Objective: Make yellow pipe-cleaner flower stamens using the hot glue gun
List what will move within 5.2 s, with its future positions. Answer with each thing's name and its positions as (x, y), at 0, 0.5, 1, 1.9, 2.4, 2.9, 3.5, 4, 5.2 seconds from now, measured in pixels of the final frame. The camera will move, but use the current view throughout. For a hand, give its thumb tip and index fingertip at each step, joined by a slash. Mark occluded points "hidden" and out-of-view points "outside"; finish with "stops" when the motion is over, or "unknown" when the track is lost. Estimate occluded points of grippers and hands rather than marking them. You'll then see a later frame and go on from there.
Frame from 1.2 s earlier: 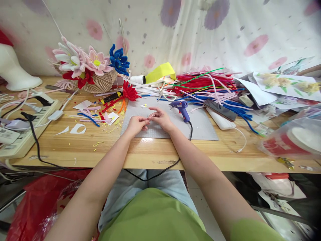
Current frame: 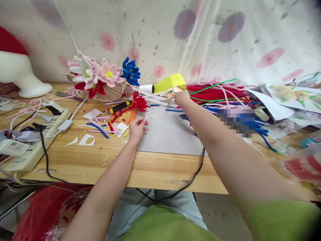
white-handled scissors: (172, 95) (170, 89) (168, 108) (167, 122) (173, 126) (173, 117) (163, 132) (162, 131) (159, 128)
short pale pink pipe cleaner: (146, 117) (145, 118) (145, 119) (143, 124) (143, 123) (143, 122) (141, 121) (147, 122) (154, 130)
left hand: (147, 119)/(146, 120) (146, 120)/(145, 121) (145, 122)/(144, 122) (142, 126)/(142, 126) (142, 125)/(141, 126) (142, 125)/(141, 125) (139, 123)/(139, 123) (144, 123)/(145, 124) (154, 132)/(153, 133)

